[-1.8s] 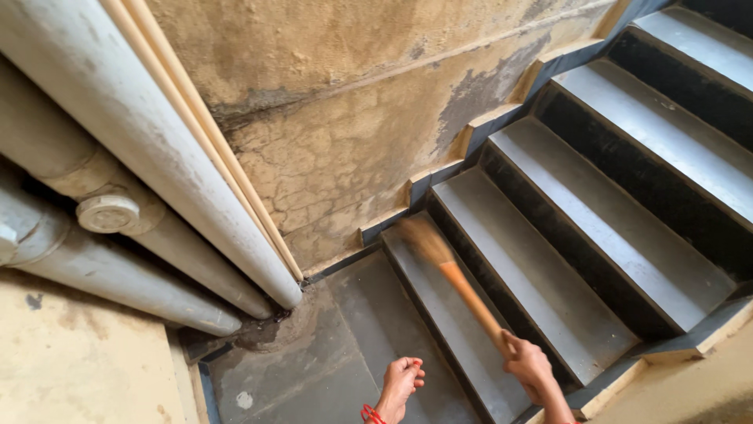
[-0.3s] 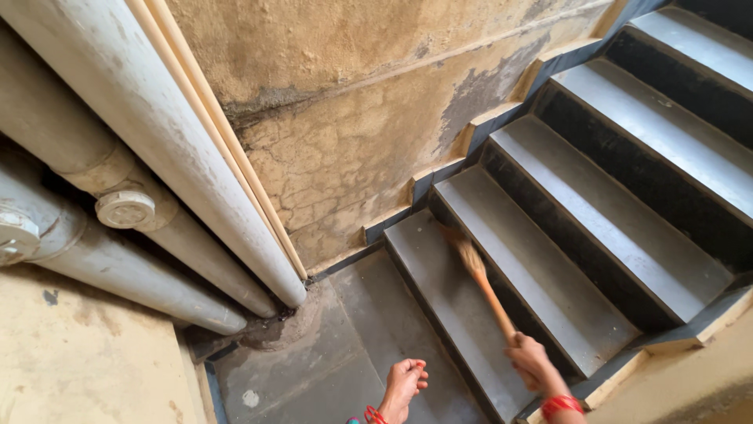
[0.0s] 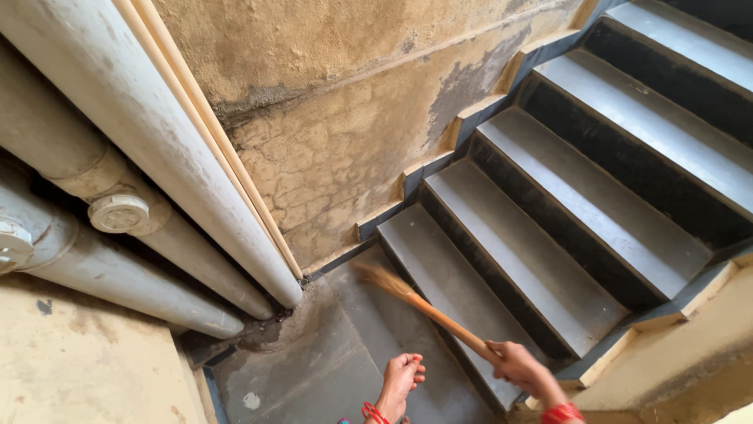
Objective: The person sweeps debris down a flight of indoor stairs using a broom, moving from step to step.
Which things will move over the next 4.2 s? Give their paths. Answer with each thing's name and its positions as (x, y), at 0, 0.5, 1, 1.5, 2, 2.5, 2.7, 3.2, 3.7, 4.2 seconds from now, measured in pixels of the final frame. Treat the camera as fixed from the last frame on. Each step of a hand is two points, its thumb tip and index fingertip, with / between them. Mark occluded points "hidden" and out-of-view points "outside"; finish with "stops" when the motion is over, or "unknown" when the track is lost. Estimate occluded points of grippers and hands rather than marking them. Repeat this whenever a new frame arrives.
straw broom with orange handle: (424, 306) (455, 261) (465, 287) (436, 347) (476, 380) (544, 395) (487, 407) (462, 374) (433, 375) (454, 374)
left hand: (417, 360)/(422, 361) (411, 363)/(417, 361) (415, 369)/(422, 370) (438, 404)/(444, 406) outside outside outside (478, 412)/(466, 411) (487, 413)/(488, 416) outside
right hand: (495, 375)/(483, 341) (473, 315)/(477, 297) (514, 379)/(516, 341) outside/(502, 401) outside outside outside outside outside (444, 392)/(469, 359)

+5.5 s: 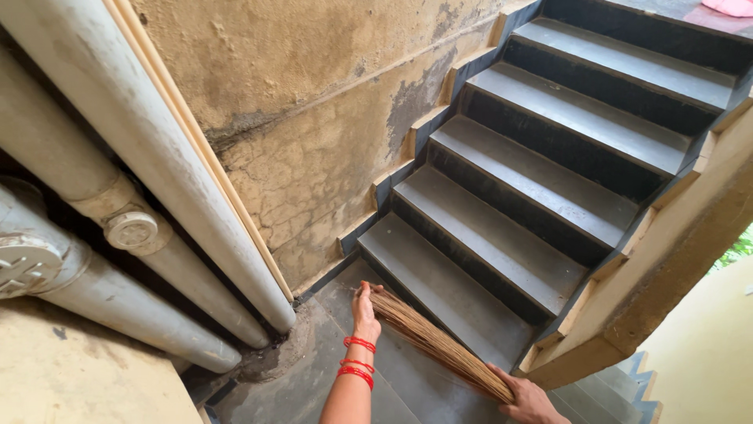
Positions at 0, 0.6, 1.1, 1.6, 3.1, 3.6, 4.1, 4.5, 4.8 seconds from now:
straw broom with orange handle: (465, 363) (523, 350) (462, 318) (428, 276) (467, 259) (455, 253) (475, 252) (425, 209) (417, 194)
left hand: (362, 279)/(370, 280) (355, 312)/(321, 309) (397, 342)/(375, 320) (506, 353)/(506, 344) (440, 311)/(440, 311) (401, 299)/(402, 300) (397, 293)/(400, 294) (386, 282)/(386, 283) (388, 281)/(386, 282)
right hand: (504, 409)/(485, 358) (541, 401)/(543, 354) (481, 356)/(480, 314) (441, 311)/(449, 264) (490, 354)/(493, 355) (449, 314)/(456, 306) (446, 327)/(466, 312) (420, 254)/(433, 243) (410, 247)/(423, 236)

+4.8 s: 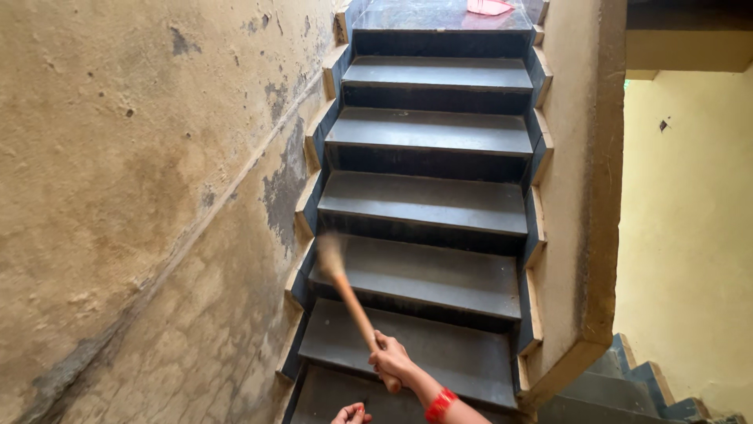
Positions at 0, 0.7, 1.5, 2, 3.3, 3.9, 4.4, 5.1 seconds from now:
straw broom with orange handle: (346, 291) (411, 312) (342, 303) (323, 301) (427, 346) (479, 391) (453, 320) (433, 325)
left hand: (366, 397)/(363, 396) (376, 383)/(377, 384) (329, 395)/(332, 395) (335, 399)/(339, 400) outside outside (393, 422)/(395, 420) (406, 398)/(408, 399)
right hand: (372, 356)/(376, 330) (419, 396)/(436, 365) (345, 367)/(355, 343) (337, 371)/(346, 351) outside/(426, 406) outside (456, 389)/(469, 366) (452, 418)/(460, 392)

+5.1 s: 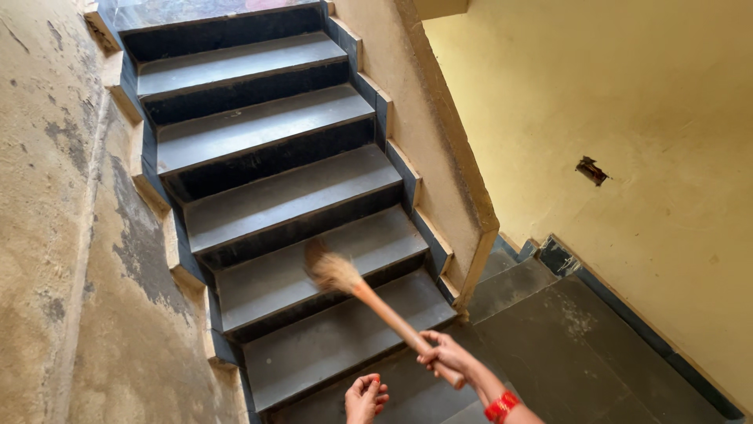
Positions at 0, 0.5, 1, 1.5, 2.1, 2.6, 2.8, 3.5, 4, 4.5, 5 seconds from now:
straw broom with orange handle: (367, 296) (424, 251) (410, 245) (406, 249) (360, 286) (418, 254) (423, 254) (394, 242) (388, 244) (396, 238) (394, 234)
left hand: (379, 372)/(380, 371) (366, 377)/(367, 379) (373, 372)/(374, 372) (361, 380)/(361, 382) (360, 383)/(360, 383) (357, 389)/(358, 389) (352, 387)/(353, 385) (357, 367)/(358, 363) (356, 368)/(358, 363) (353, 369)/(353, 366) (354, 373)/(353, 370)
right hand: (422, 358)/(416, 335) (442, 303)/(444, 279) (426, 311)/(436, 291) (411, 310)/(420, 291) (416, 343)/(411, 320) (435, 304)/(443, 282) (422, 303)/(427, 293) (393, 270)/(393, 272) (387, 274)/(387, 274) (391, 275)/(392, 271) (393, 268)/(392, 263)

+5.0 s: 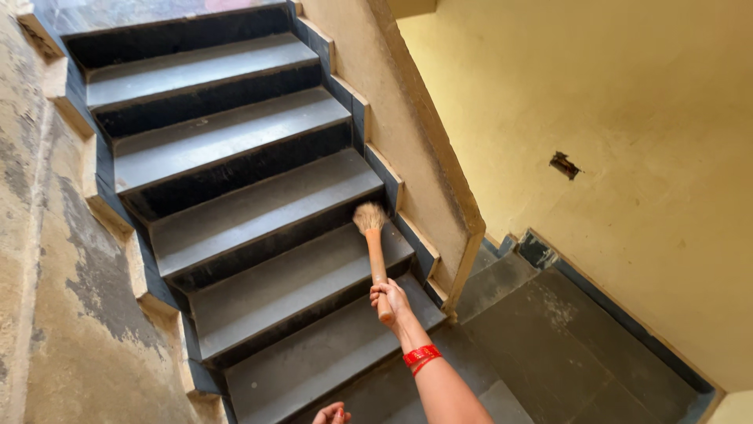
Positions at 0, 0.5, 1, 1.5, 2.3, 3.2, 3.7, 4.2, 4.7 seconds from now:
straw broom with orange handle: (374, 247) (377, 257) (365, 257) (372, 251) (342, 264) (349, 248) (357, 247) (352, 236) (374, 252)
left hand: (343, 397)/(342, 393) (346, 375)/(346, 367) (360, 302)/(348, 298) (367, 307)/(357, 287) (313, 339)/(314, 315) (319, 319)/(321, 296) (331, 311)/(335, 289) (293, 318)/(309, 293) (333, 302)/(344, 282)
right hand: (376, 283)/(375, 278) (376, 287)/(378, 285) (359, 289)/(360, 291) (375, 281)/(358, 265) (324, 301)/(319, 290) (336, 286)/(327, 273) (345, 277)/(341, 267) (332, 269)/(321, 252) (362, 282)/(355, 266)

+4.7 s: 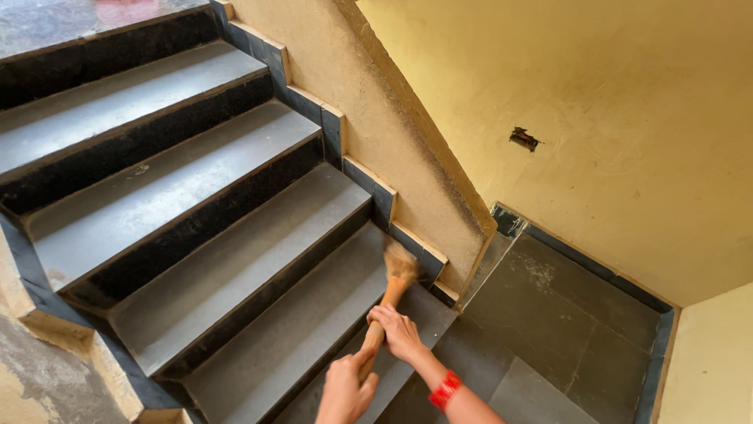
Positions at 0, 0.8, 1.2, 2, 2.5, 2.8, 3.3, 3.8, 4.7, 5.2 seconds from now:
straw broom with orange handle: (391, 299) (395, 307) (372, 273) (390, 315) (412, 309) (413, 303) (460, 358) (371, 373) (444, 354) (422, 380)
left hand: (369, 376)/(372, 346) (359, 379)/(362, 355) (341, 418)/(344, 392) outside outside outside/(452, 421) outside outside/(420, 423) outside/(412, 417) outside
right hand: (381, 333)/(371, 318) (381, 340)/(368, 330) (350, 357)/(332, 348) (397, 383)/(389, 381) (437, 400)/(427, 394) (430, 369)/(421, 364) (476, 422)/(462, 416) (409, 415)/(400, 417) (441, 392)/(422, 386) (438, 422)/(426, 399)

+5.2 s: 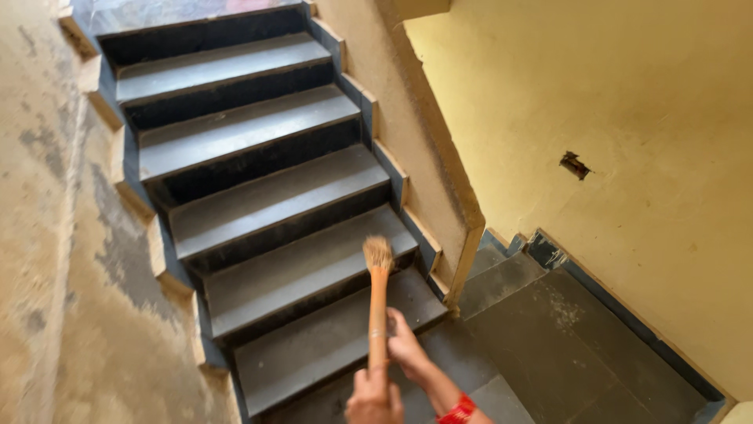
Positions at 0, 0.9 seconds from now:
straw broom with orange handle: (378, 297) (297, 397)
left hand: (390, 385)/(379, 348) outside
right hand: (377, 331)/(377, 315) outside/(354, 409)

